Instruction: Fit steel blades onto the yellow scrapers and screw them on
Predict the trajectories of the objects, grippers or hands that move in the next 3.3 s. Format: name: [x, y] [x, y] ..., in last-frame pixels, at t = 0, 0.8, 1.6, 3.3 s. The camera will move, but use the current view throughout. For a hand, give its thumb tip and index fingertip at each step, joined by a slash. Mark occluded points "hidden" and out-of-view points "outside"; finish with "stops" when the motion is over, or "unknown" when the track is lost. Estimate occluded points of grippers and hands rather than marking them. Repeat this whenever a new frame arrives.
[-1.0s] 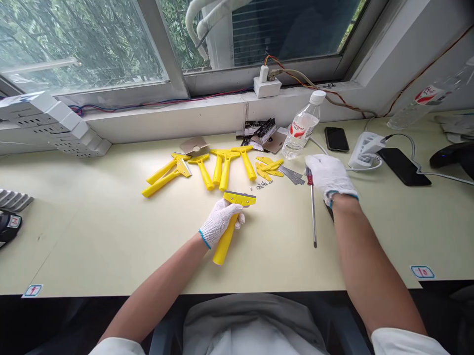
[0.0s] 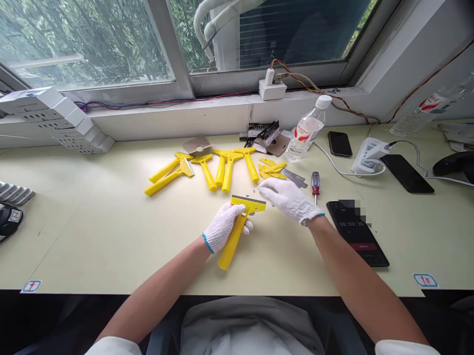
yellow scraper: [238, 229] [224, 214] [167, 203] [165, 203]
yellow scraper: [207, 172] [207, 172] [207, 172] [224, 201]
left hand: [247, 206]/[250, 209] [224, 219]/[225, 218] [189, 197]/[189, 181] [227, 204]/[228, 195]
right hand: [259, 193]/[259, 197] [250, 212]/[259, 216] [246, 221]/[247, 212] [264, 191]/[268, 183]

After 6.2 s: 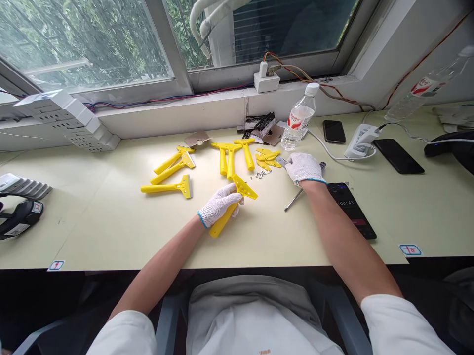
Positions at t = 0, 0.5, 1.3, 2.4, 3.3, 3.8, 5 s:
yellow scraper: [230, 208] [229, 208] [229, 208] [227, 212] [222, 219] [222, 217] [225, 213]
steel blade: hidden [281, 161] [287, 152] [247, 190] [241, 196] [239, 194] [242, 191]
left hand: [243, 197]/[244, 196] [244, 197]/[244, 196] [243, 197]/[245, 195] [244, 202]/[250, 194] [244, 200]/[242, 204] [241, 198]/[238, 203] [237, 209]/[242, 200]

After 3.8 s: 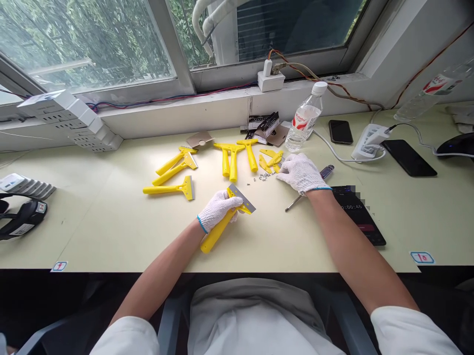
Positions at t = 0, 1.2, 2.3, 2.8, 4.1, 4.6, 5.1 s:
yellow clamp plate: [277, 159] hidden [245, 196] [242, 194] [246, 203] stops
left hand: [244, 201]/[241, 206] [240, 212]/[245, 203] [245, 211]/[249, 203] [246, 205]/[247, 203] stops

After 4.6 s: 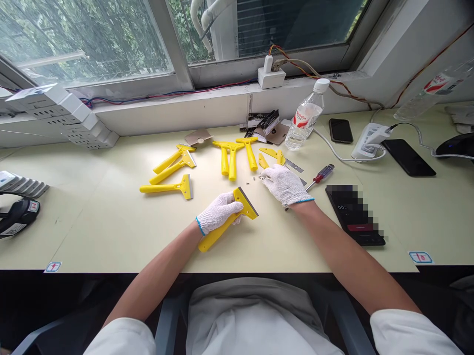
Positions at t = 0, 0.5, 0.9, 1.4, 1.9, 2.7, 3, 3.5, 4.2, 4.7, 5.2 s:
yellow scraper: [226, 222] [226, 222] [228, 224] [227, 225] [225, 227] [234, 207] [232, 205] [226, 205] [227, 209] stops
steel blade: [249, 201] [250, 202] hidden hidden hidden [258, 205] [255, 198] [249, 194] [235, 180] stops
yellow clamp plate: [245, 203] [246, 204] [247, 205] [247, 208] [247, 211] [253, 203] [251, 199] [245, 195] [235, 186] stops
left hand: [245, 206]/[246, 209] [245, 207]/[246, 210] [248, 208]/[246, 212] [248, 211]/[247, 215] [245, 214]/[248, 220] [238, 208]/[245, 194] [235, 208]/[244, 190] [233, 206]/[241, 187] [234, 200]/[237, 199] [234, 200]/[238, 200] [238, 200]/[239, 204]

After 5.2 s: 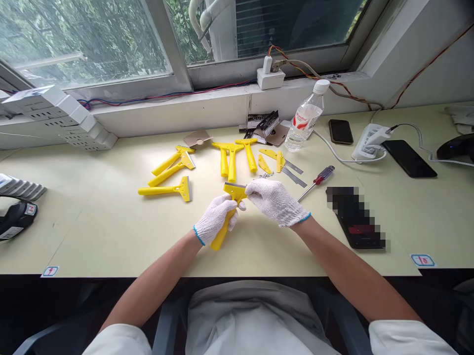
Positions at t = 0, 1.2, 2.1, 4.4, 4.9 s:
red and purple handled screwdriver: [313, 185] [313, 185] [313, 185] hidden [323, 173]
steel blade: [236, 184] [239, 187] [236, 185] [245, 190] [245, 189]
yellow clamp plate: [236, 190] [236, 193] [235, 190] [244, 195] [244, 195]

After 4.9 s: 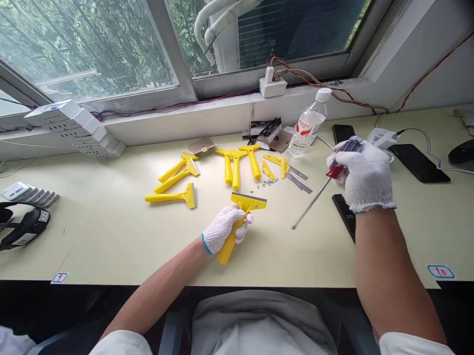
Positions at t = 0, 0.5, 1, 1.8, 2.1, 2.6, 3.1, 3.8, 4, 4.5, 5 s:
red and purple handled screwdriver: [329, 179] [320, 175] [318, 175] [304, 187] [297, 190] [290, 193] [290, 195] [290, 192] [288, 195] [296, 190] [288, 195]
steel blade: [250, 196] [248, 196] [249, 196] [247, 195] [245, 196] [242, 196] [239, 194] stops
yellow clamp plate: [249, 202] [247, 202] [248, 201] [246, 201] [245, 201] [242, 201] [239, 199] stops
small metal screw: [257, 205] [256, 206] [256, 205] [254, 204] [253, 204] [250, 204] [247, 203] [244, 200] stops
right hand: [334, 159]/[340, 154] [338, 162]/[350, 150] [333, 163]/[345, 153] [311, 183]/[330, 164] [301, 192]/[325, 167] [294, 201]/[307, 184] [301, 197]/[302, 198] [303, 194]/[297, 195] [302, 194]/[297, 194] [308, 173]/[314, 182] [303, 200]/[303, 203]

